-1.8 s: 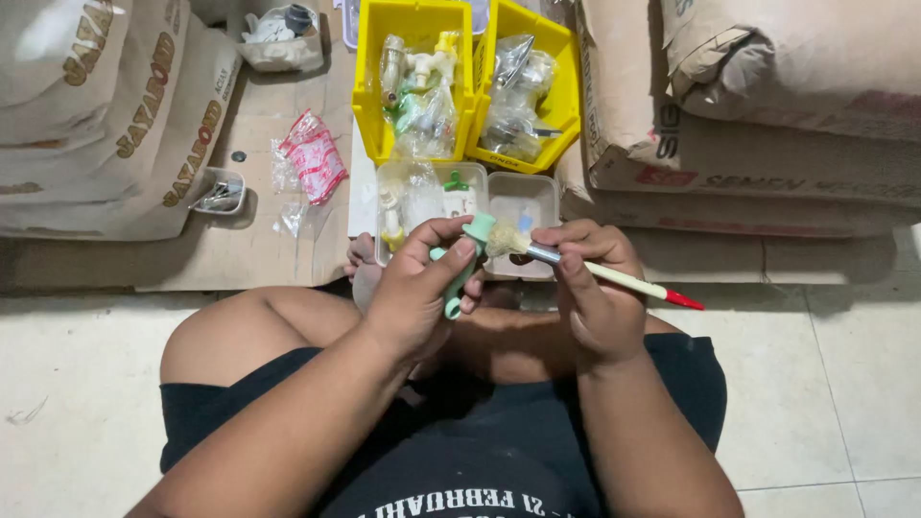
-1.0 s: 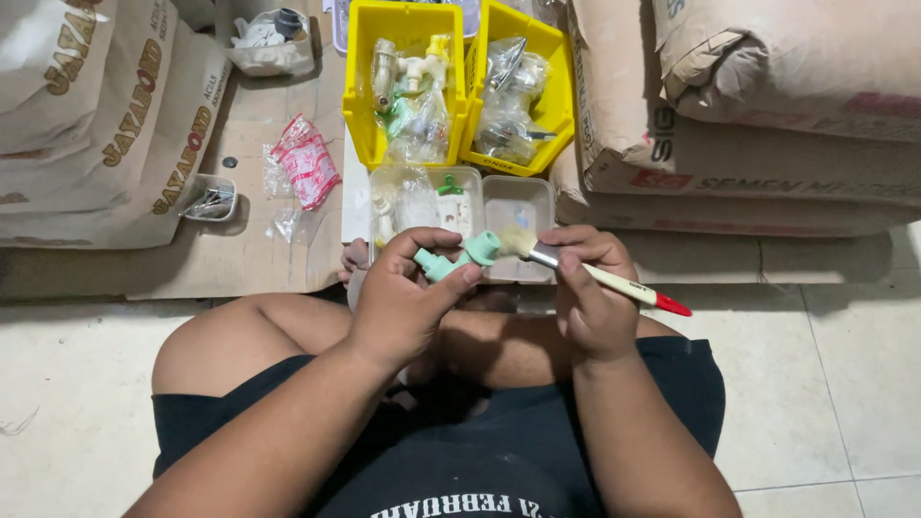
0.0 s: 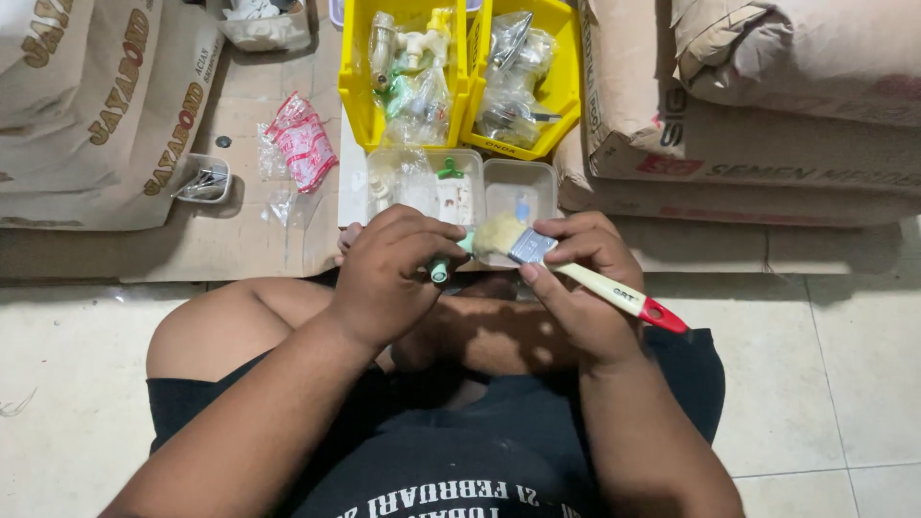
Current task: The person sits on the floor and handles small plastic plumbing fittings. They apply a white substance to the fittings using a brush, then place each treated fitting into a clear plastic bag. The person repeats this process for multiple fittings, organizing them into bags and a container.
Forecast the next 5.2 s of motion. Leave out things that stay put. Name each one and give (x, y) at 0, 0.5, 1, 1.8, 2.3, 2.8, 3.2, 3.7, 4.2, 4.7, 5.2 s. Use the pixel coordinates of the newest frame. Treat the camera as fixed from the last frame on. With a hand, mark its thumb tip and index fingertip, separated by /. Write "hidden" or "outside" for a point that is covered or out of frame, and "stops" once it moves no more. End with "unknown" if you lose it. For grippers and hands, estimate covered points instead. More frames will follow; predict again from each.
mint green plastic faucet body: (452, 255) (450, 247) (422, 219) (407, 196) (391, 186) (391, 188) (396, 189) (414, 199) (438, 233) (451, 236) (453, 236)
paintbrush with red-tipped cream handle: (581, 275) (570, 243) (547, 229) (517, 164) stops
small bright green faucet handle: (450, 170) (450, 170) (450, 170) (450, 170) (450, 170) (453, 175) (455, 179) (474, 198) (491, 224) (501, 238) (512, 237)
left hand: (443, 256)/(460, 253) (454, 253)/(456, 242) (435, 230)/(423, 203) (410, 203)/(399, 181) (400, 194)/(385, 164) (398, 197)/(389, 172) (401, 205)/(390, 177) (410, 208)/(405, 189) (445, 244)/(437, 206) (465, 264)/(451, 216) (466, 260)/(455, 212)
right hand: (519, 265)/(551, 261) (524, 237)/(555, 211) (530, 233)/(533, 219) (495, 171)/(495, 150) (453, 183)/(450, 170) (456, 184)/(461, 173) (459, 187)/(463, 179) (472, 203)/(475, 175) (494, 230)/(508, 207) (498, 251)/(518, 237) (500, 247)/(515, 230)

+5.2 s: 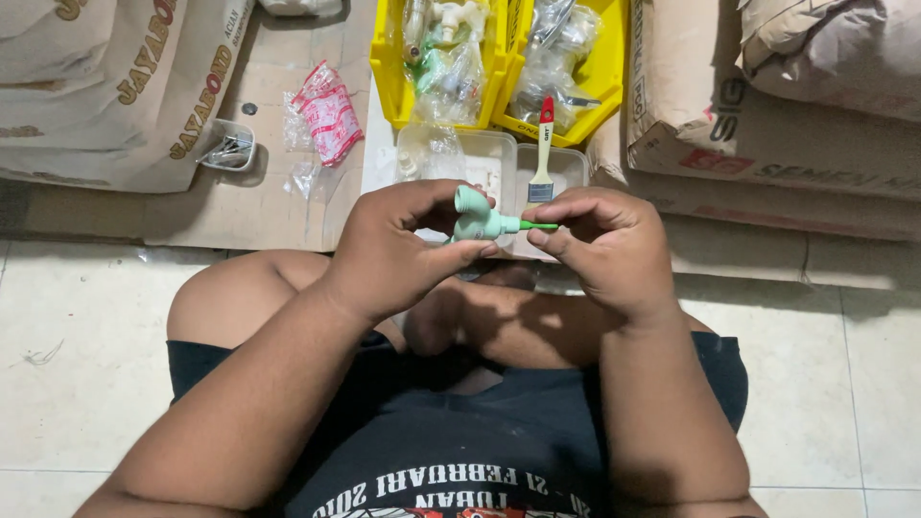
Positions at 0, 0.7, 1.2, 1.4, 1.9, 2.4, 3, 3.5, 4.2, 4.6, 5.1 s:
mint green plastic faucet body: (479, 220) (454, 230) (460, 227) (465, 227) (449, 221) (455, 222) (460, 213) (452, 214) (463, 227) (459, 222) (508, 274)
small bright green faucet handle: (541, 226) (516, 215) (511, 224) (511, 227) (507, 216) (502, 229) (505, 208) (507, 207) (517, 215) (503, 211) (522, 214)
left hand: (491, 247)/(483, 196) (482, 207)/(473, 193) (476, 196)/(468, 199) (479, 195)/(469, 197) (465, 191)/(456, 195) (467, 192)/(460, 197) (466, 182)/(461, 186) (464, 184)/(457, 189) (475, 206)/(465, 187) (474, 215)/(463, 172) (534, 283)/(546, 243)
right hand: (527, 235)/(544, 218) (507, 220)/(516, 203) (508, 217)/(502, 209) (510, 213)/(499, 205) (486, 216)/(491, 202) (500, 214)/(496, 199) (504, 210)/(492, 195) (494, 216)/(500, 193) (510, 224)/(508, 213) (498, 222)/(510, 208) (525, 261)/(538, 253)

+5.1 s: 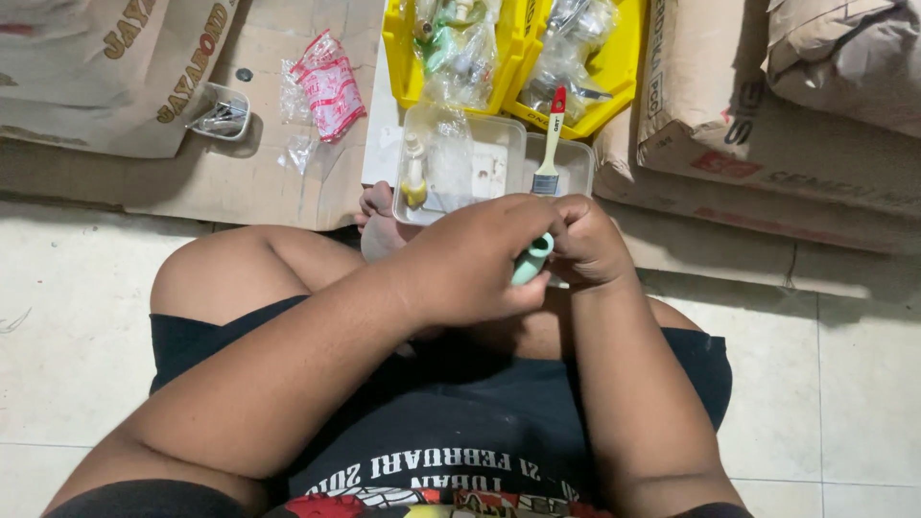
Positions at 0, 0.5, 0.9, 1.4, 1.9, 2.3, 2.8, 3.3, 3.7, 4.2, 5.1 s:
mint green plastic faucet body: (531, 260) (520, 231) (477, 198) (450, 186) (484, 179) (502, 165) stops
small bright green faucet handle: (537, 200) (552, 205) (535, 195) (509, 195) (496, 193) (487, 191) (488, 189) (488, 189) (488, 189) hidden hidden
clear plastic bag: (445, 155) (445, 155) (445, 155) (445, 155) (445, 155) (445, 155) (460, 126) (503, 165) (574, 207) (600, 207) (604, 214)
left hand: (552, 271)/(567, 231) (535, 251)/(546, 203) (500, 190)/(496, 181) (474, 169)/(476, 171) (485, 183)/(482, 169) (475, 175)/(469, 147) (445, 134)/(438, 120) (438, 134)/(444, 110) (453, 145)/(459, 138) (444, 161)/(425, 135) (435, 159)/(421, 140)
right hand: (533, 248)/(546, 241) (527, 216)/(530, 206) (523, 208)/(532, 189) (503, 201)/(509, 190) (503, 193)/(509, 180) (490, 207)/(493, 189) (489, 211)/(493, 197) (499, 203)/(508, 173) (557, 190)/(557, 185) (599, 170)/(632, 155) (579, 187)/(602, 209)

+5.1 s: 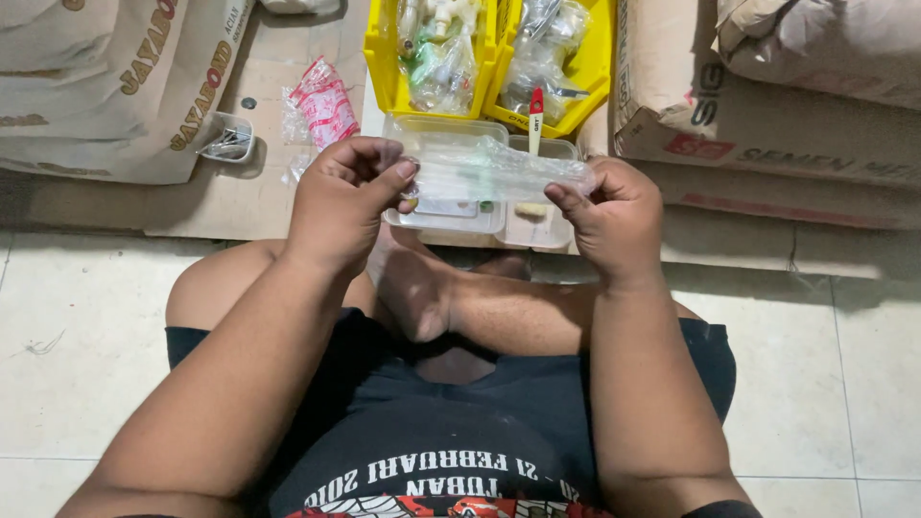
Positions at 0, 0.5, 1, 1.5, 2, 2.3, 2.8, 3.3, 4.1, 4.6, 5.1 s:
clear plastic bag: (491, 171) (496, 171) (506, 184) (513, 177) (472, 198) (477, 207) (474, 195) (475, 176) (474, 185) (468, 183) (466, 176)
left hand: (410, 164)/(398, 149) (433, 193)/(419, 166) (428, 184)/(433, 177) (432, 180)/(441, 172) (381, 167)/(400, 162) (399, 188)/(415, 174) (373, 168)/(390, 158) (366, 163)/(383, 163) (365, 146)/(379, 145) (360, 140)/(372, 139) (357, 133)/(369, 132)
right hand: (547, 181)/(572, 201) (594, 162)/(561, 174) (602, 153)/(578, 169) (610, 154)/(600, 161) (547, 182)/(539, 201) (546, 175)/(542, 189) (563, 166)/(552, 174) (530, 200)/(547, 145) (535, 211)/(543, 148) stops

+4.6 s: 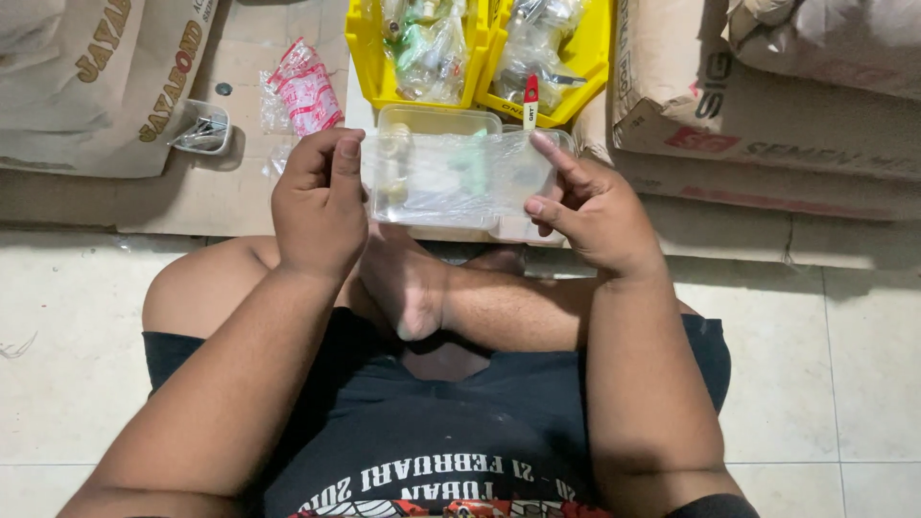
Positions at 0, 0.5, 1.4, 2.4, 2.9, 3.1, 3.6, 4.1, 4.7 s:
clear plastic bag: (460, 178) (458, 171) (483, 177) (449, 199) (464, 179) (456, 180) (419, 189) (429, 195) (370, 169)
left hand: (342, 134)/(356, 132) (339, 126)/(352, 124) (349, 157)/(366, 152) (405, 166)/(413, 157) (359, 122)/(370, 119) (356, 125)/(364, 124) (343, 139)/(336, 132) (410, 184)/(402, 170) (454, 236)/(443, 213)
right hand: (529, 206)/(539, 138) (529, 206)/(541, 134) (531, 168)/(524, 165) (492, 214)/(488, 197) (538, 168)/(553, 149) (537, 164)/(552, 146) (480, 201)/(489, 179) (476, 164)/(489, 158) (453, 170)/(485, 158)

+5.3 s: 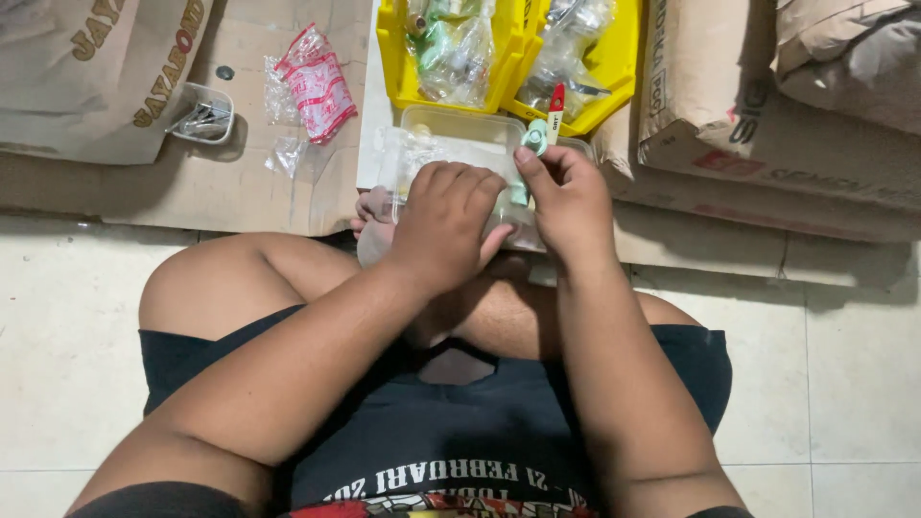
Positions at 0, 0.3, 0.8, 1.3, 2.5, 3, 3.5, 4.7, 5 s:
mint green plastic faucet body: (530, 161) (554, 164) (544, 177) (546, 183) (533, 193) (537, 205) (547, 207) (556, 191) (545, 194)
clear plastic bag: (432, 161) (456, 165) (473, 187) (455, 199) (496, 192) (511, 219) (519, 206) (539, 205) (530, 210)
left hand: (516, 226)/(503, 178) (503, 212)/(514, 188) (471, 195)/(472, 158) (446, 220)/(439, 191) (495, 193)/(514, 167) (519, 231)/(536, 186) (520, 190)/(521, 187) (541, 172)/(547, 164) (549, 163)/(553, 157)
right hand: (518, 149)/(529, 153) (560, 159)/(551, 171) (567, 181)/(551, 196) (579, 188)/(558, 193) (540, 213)/(543, 169) (530, 225)/(527, 198) (552, 230)/(551, 180) (577, 203)/(608, 157) (570, 204)/(597, 178)

